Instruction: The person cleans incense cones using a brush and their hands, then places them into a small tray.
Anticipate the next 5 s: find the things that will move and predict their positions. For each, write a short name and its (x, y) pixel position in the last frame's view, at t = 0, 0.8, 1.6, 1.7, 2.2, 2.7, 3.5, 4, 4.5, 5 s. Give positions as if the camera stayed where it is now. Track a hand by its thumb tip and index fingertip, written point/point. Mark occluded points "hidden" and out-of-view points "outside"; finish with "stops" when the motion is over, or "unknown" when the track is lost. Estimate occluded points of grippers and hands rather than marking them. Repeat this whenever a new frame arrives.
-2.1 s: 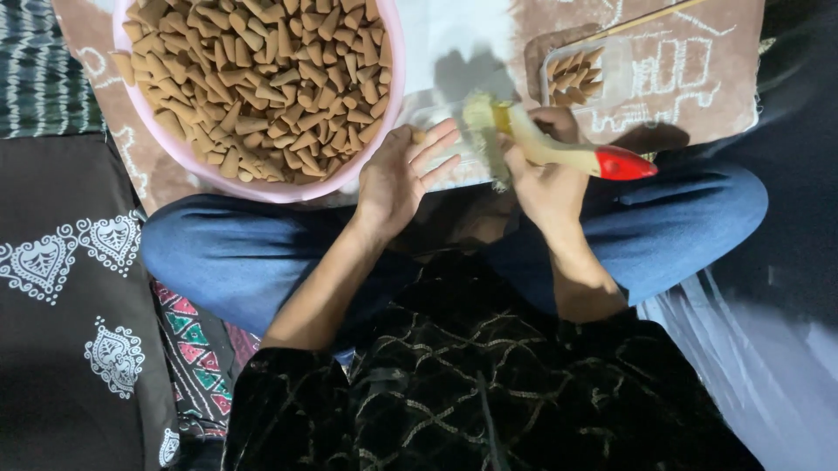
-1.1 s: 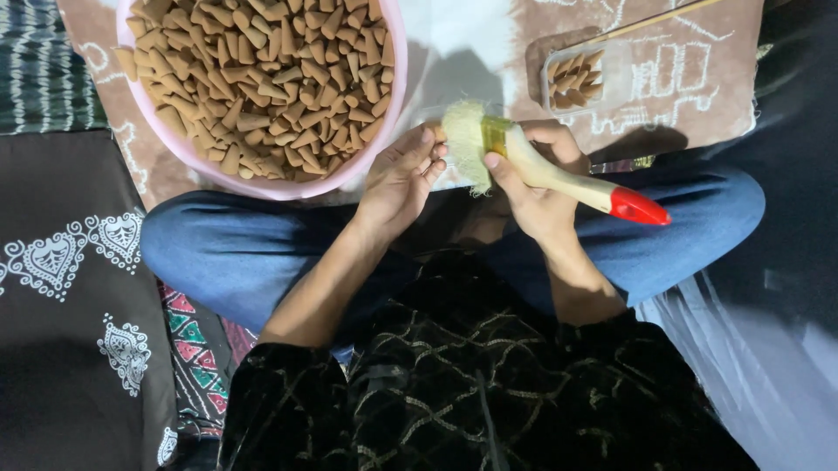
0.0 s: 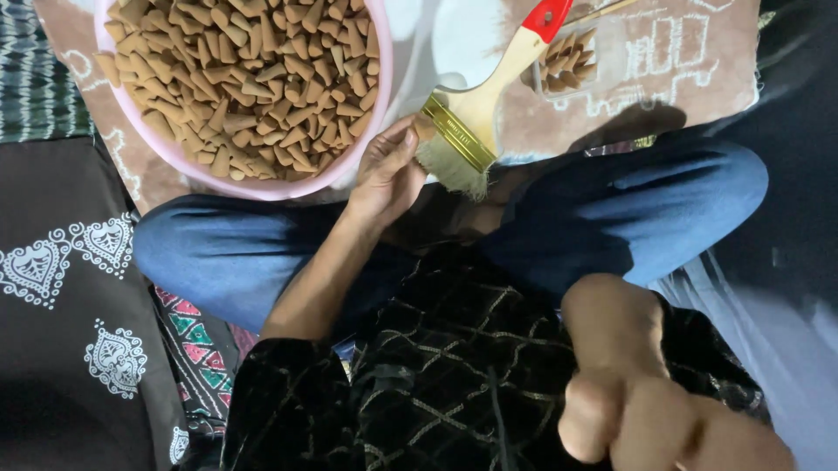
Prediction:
wooden paintbrush with red tip: (487, 98) (487, 98) (523, 139) (519, 146) (514, 153) (526, 147) (530, 147) (527, 145) (525, 148) (533, 135)
left hand: (412, 135)/(420, 119) (405, 128)/(414, 110) (402, 118)/(406, 100) (406, 121)/(408, 105) (422, 126)/(421, 112) (428, 128)/(425, 115) (428, 129)/(425, 116) (428, 131)/(423, 117) (428, 132)/(420, 117) (442, 139)/(432, 122)
right hand: (599, 347)/(643, 409) (547, 239)/(596, 247) (472, 132)/(503, 113) (466, 138)/(493, 116) (476, 142)/(490, 118) (487, 141)/(499, 119) (487, 140)/(501, 119) (485, 140)/(499, 119) (483, 146)/(496, 125) (482, 138)/(499, 102)

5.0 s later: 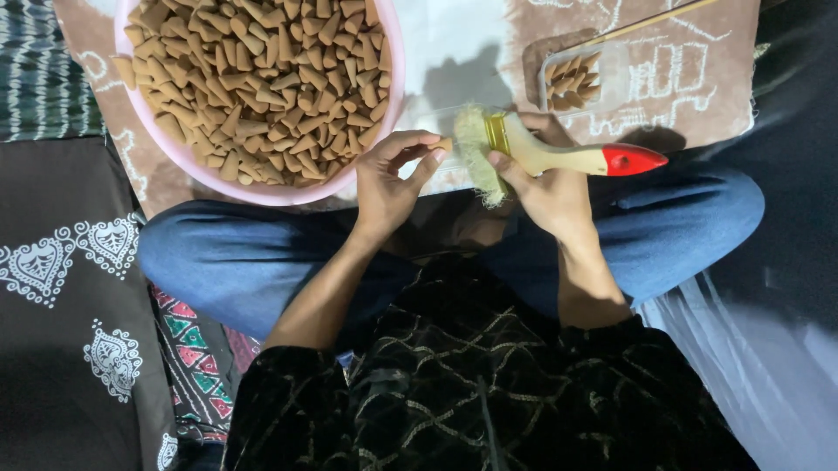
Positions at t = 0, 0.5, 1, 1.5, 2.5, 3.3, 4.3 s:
wooden paintbrush with red tip: (537, 153) (505, 180) (500, 190) (488, 183) (552, 165) (565, 159) (800, 109)
brown incense cone: (444, 144) (458, 165) (450, 163) (447, 161) (444, 165) (443, 162) (583, 71)
left hand: (448, 153)/(439, 137) (451, 161)/(452, 151) (426, 141)/(431, 147) (443, 148)/(448, 142) (461, 185)/(446, 159) (463, 176)/(447, 153) (576, 82)/(589, 66)
right hand: (488, 154)/(505, 121) (467, 173)/(462, 145) (465, 169)/(460, 150) (453, 168)/(455, 139) (497, 159)/(518, 112) (517, 150)/(532, 108) (755, 80)/(805, 40)

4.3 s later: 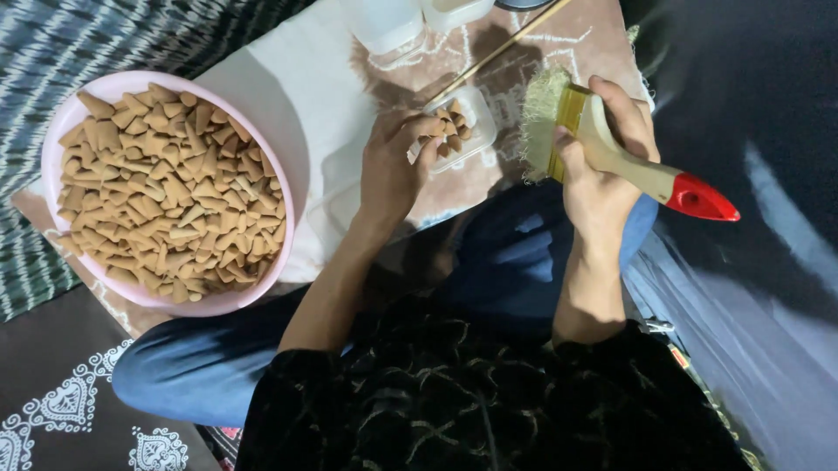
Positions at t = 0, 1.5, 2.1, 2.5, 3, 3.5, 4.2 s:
wooden paintbrush with red tip: (610, 148) (583, 144) (555, 188) (487, 226) (452, 221) (448, 217) (383, 262)
left hand: (437, 138)/(440, 124) (474, 116)/(468, 99) (428, 161)/(429, 153) (367, 198)/(366, 189) (351, 213)/(332, 178) (337, 207)/(314, 166) (328, 184)/(305, 175)
right hand: (565, 126)/(593, 85) (539, 114)/(568, 77) (507, 158)/(535, 119) (446, 204)/(458, 167) (412, 208)/(418, 170) (398, 213)/(409, 171) (355, 270)/(336, 241)

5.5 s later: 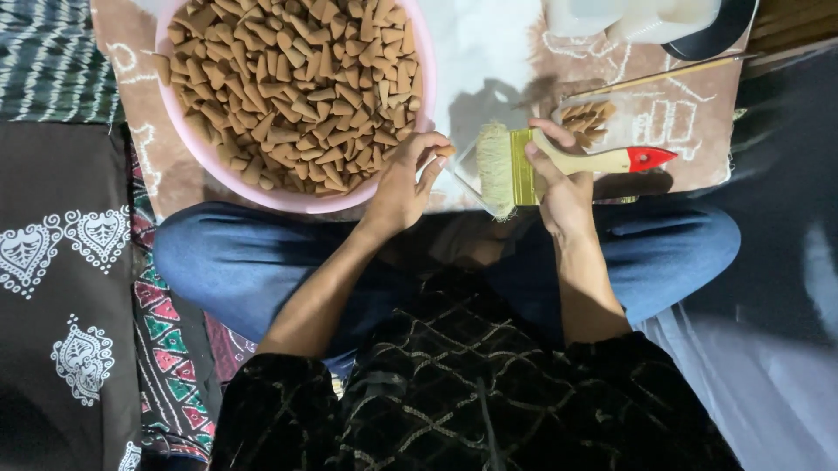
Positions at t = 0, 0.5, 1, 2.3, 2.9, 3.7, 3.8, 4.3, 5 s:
wooden paintbrush with red tip: (558, 164) (562, 178) (552, 168) (570, 169) (558, 181) (560, 191) (550, 197) (555, 192) (559, 188)
brown incense cone: (444, 150) (447, 158) (448, 159) (478, 156) (473, 161) (465, 165) stops
left hand: (446, 158)/(446, 143) (448, 165)/(448, 153) (446, 166)/(450, 151) (485, 166)/(478, 148) (481, 171)/(474, 153) (465, 171)/(467, 162) stops
right hand: (527, 145)/(536, 121) (527, 156)/(529, 135) (515, 154)/(519, 130) (520, 170)/(553, 139) (508, 180)/(539, 153) (519, 182)/(537, 164) (511, 184)/(526, 166) (515, 185)/(532, 164) (517, 183)/(533, 162)

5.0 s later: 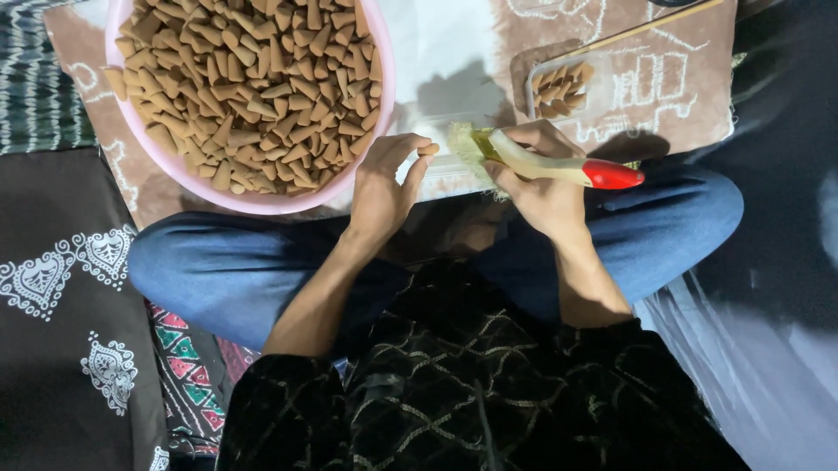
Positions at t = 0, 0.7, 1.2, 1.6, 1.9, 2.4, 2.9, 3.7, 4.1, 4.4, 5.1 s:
wooden paintbrush with red tip: (529, 161) (530, 165) (545, 162) (535, 169) (518, 174) (519, 172) (523, 171) (516, 170) (528, 166) (520, 168) (513, 172)
right hand: (485, 160)/(497, 137) (487, 163)/(503, 136) (496, 158)/(516, 136) (482, 159)/(509, 135) (473, 167)/(493, 142) (480, 164)/(497, 139) (481, 162)/(498, 139) (473, 164)/(491, 140) (481, 155)/(501, 132) (474, 159)/(493, 136) (474, 166)/(491, 141)

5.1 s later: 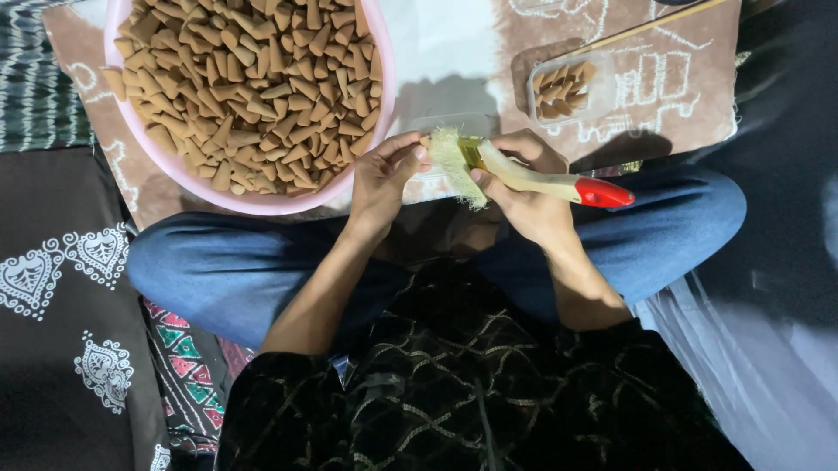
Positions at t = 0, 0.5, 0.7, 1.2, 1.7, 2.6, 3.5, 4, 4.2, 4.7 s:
wooden paintbrush with red tip: (513, 174) (513, 172) (531, 165) (532, 164) (520, 167) (532, 169) (524, 174) (526, 165) stops
brown incense cone: (426, 141) (425, 143) (434, 152) (432, 149) (434, 150) (439, 158) (425, 149) (434, 153) stops
left hand: (424, 152)/(423, 136) (423, 153)/(424, 137) (426, 154)/(428, 139) (425, 154)/(426, 138) (437, 161)/(433, 138) (435, 164)/(432, 148) (423, 154)/(420, 137) (440, 163)/(430, 140) (432, 158)/(425, 138) (431, 155)/(427, 135)

